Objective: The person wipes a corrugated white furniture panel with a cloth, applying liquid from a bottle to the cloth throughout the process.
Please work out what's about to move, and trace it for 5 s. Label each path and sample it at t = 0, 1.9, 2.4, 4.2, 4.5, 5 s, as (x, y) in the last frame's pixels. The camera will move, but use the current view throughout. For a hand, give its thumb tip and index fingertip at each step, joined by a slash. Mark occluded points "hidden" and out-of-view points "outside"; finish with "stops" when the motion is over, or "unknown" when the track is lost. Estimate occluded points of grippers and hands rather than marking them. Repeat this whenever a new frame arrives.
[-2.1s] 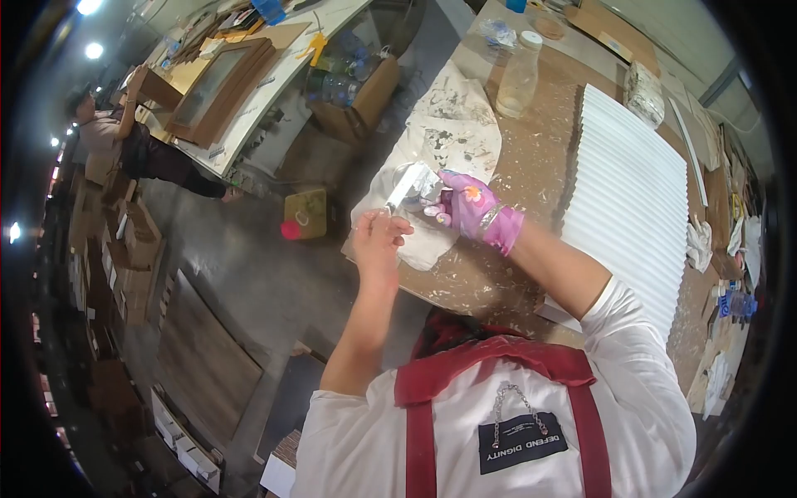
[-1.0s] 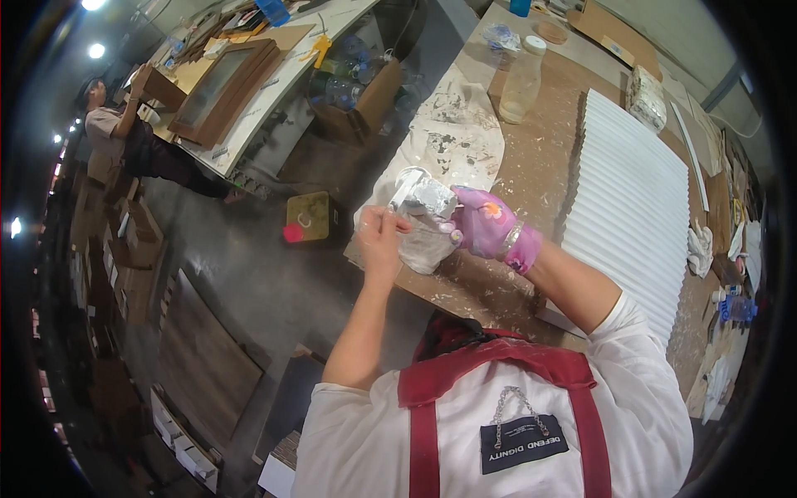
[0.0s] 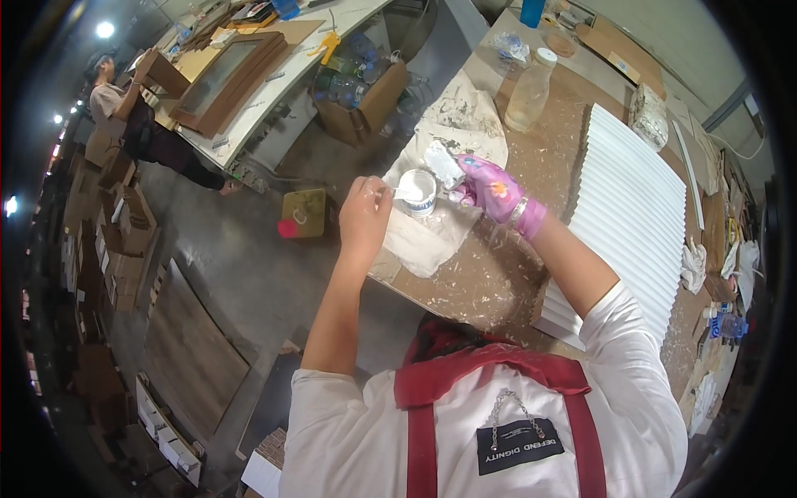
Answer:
small folded white cloth pad: (443, 163) (630, 317) (551, 292) (561, 223) (577, 230) (550, 281)
left hand: (384, 188)/(380, 190) (505, 300)/(500, 255) (524, 317)/(528, 278) stops
right hand: (460, 161)/(445, 165) (605, 338)/(611, 330) (554, 313)/(568, 281) (579, 236)/(586, 226) (581, 249)/(591, 237) (556, 306)/(568, 279)

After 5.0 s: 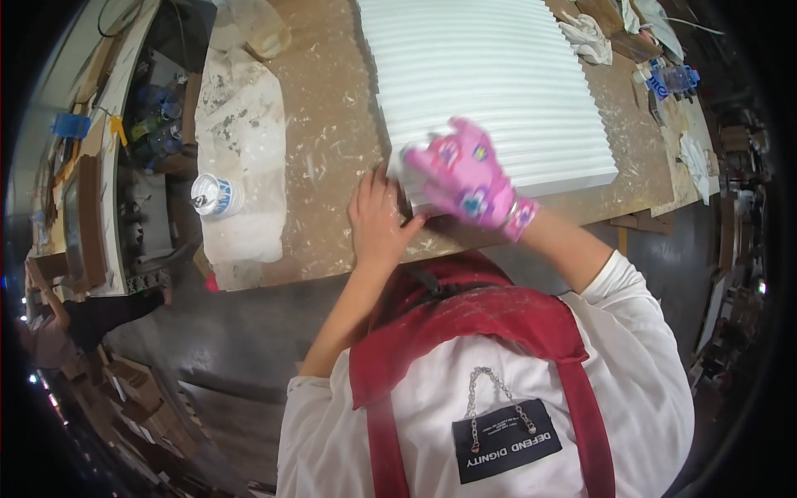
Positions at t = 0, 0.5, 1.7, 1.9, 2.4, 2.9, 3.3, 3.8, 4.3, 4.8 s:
small folded white cloth pad: (403, 162) (419, 169) (597, 150) (517, 160) (591, 165) (546, 145) (618, 140) (551, 113) (574, 103) (581, 108)
left hand: (424, 214)/(390, 177) (422, 212)/(392, 175) (406, 216)/(380, 176) (394, 215)/(374, 180) (382, 220)/(364, 185) (389, 218)/(373, 184) (388, 218)/(370, 183) (410, 220)/(374, 175) (404, 223)/(374, 177) (403, 225)/(372, 178)
right hand: (434, 180)/(421, 144) (451, 188)/(431, 159) (590, 163)/(590, 149) (539, 174)/(539, 158) (601, 186)/(607, 165) (557, 162)/(547, 146) (614, 155)/(619, 138) (549, 126)/(546, 117) (571, 109)/(563, 109) (596, 126)/(600, 107)

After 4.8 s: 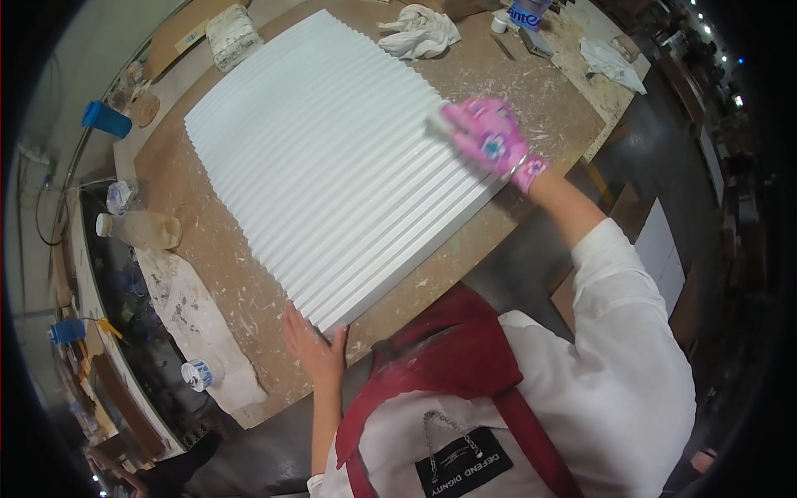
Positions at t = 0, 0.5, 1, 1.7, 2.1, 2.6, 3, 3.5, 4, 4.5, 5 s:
small folded white cloth pad: (440, 122) (325, 221) (415, 95) (258, 201) (241, 198) (288, 162) (310, 170) (422, 79) (347, 119) (395, 80) (461, 84)
left hand: (342, 327)/(295, 308) (260, 315)/(239, 297) (232, 276)/(254, 251) (198, 224)/(186, 219) (213, 209)/(198, 205) (212, 215)/(200, 209) (209, 217)/(199, 213) (210, 214)/(200, 210) stops
right hand: (465, 128)/(459, 104) (349, 211)/(356, 207) (417, 120)/(404, 100) (263, 210)/(272, 201) (253, 202)/(254, 195) (296, 167)/(305, 162) (323, 152)/(340, 158) (433, 105)/(424, 85) (370, 122)/(374, 116) (424, 80)/(416, 66) (463, 106)/(457, 88)

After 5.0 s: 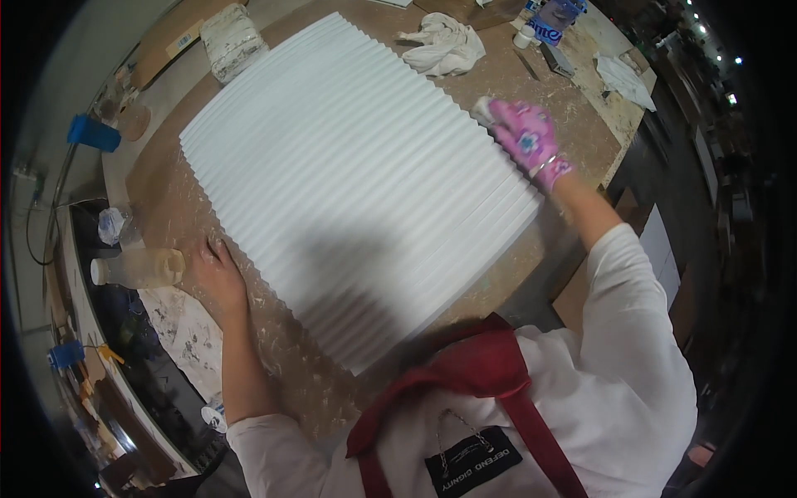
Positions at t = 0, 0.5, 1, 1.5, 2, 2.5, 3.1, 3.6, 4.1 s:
small folded white cloth pad: (486, 111) (323, 191) (230, 233) (246, 248) (296, 191) (434, 69) (219, 224) (207, 220) (287, 138)
right hand: (487, 135)/(481, 115) (355, 188)/(336, 172) (242, 222)/(238, 221) (268, 236)/(270, 231) (313, 188)/(316, 183) (442, 89)/(432, 66) (235, 213)/(239, 202) (220, 205)/(220, 201) (292, 145)/(298, 141)

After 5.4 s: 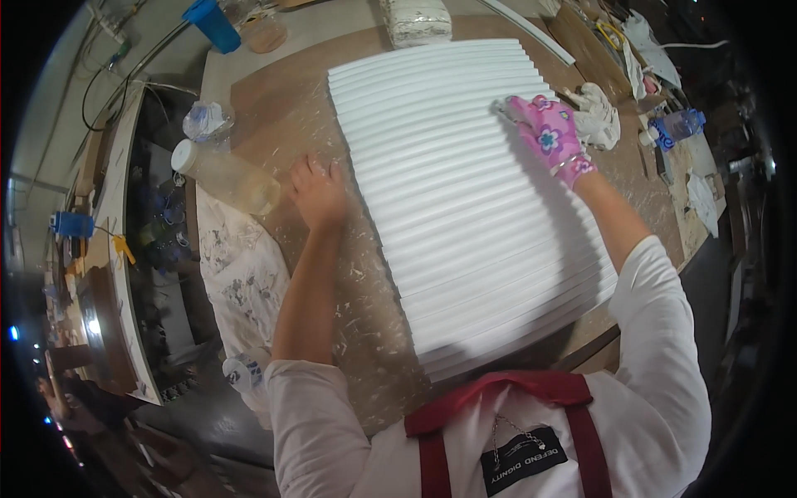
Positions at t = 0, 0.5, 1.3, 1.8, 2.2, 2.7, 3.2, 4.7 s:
small folded white cloth pad: (504, 108) (344, 152) (562, 93) (345, 142) (345, 113) (343, 104) (337, 131) (378, 102)
left hand: (330, 169)/(308, 155) (329, 175)/(308, 159) (313, 176)/(295, 161) (318, 175)/(301, 162) (320, 173)/(304, 160) (323, 175)/(304, 161) (319, 179)/(301, 163) (319, 181)/(301, 165)
right hand: (491, 113)/(488, 113) (361, 160)/(366, 154) (560, 101)/(556, 94) (368, 137)/(362, 134) (351, 119)/(359, 118) (350, 117)/(351, 114) (363, 132)/(359, 127) (389, 108)/(394, 107)

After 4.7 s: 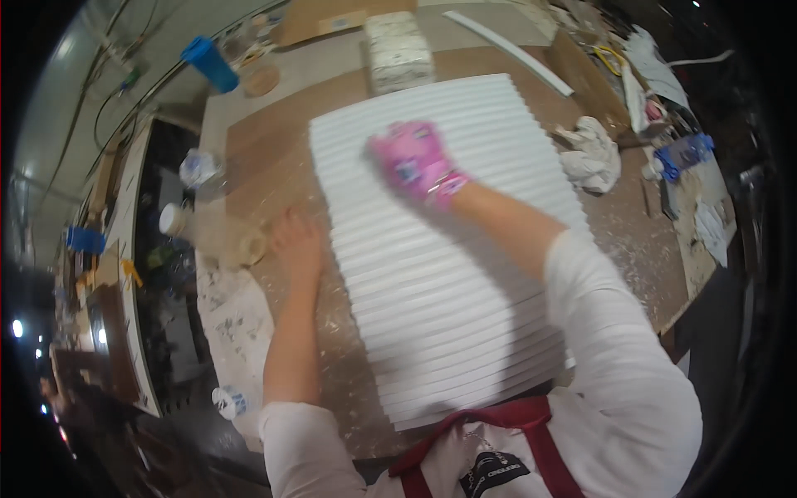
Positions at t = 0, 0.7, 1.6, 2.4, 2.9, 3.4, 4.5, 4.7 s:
small folded white cloth pad: (371, 148) (499, 128) (381, 126) (321, 167) (346, 160) (491, 87) (526, 94) (497, 104)
right hand: (382, 155)/(388, 153) (513, 136)/(509, 135) (373, 139)/(378, 138) (337, 169)/(336, 167) (366, 158)/(369, 155) (499, 106)/(497, 95) (525, 99)/(523, 100) (516, 106)/(516, 99)

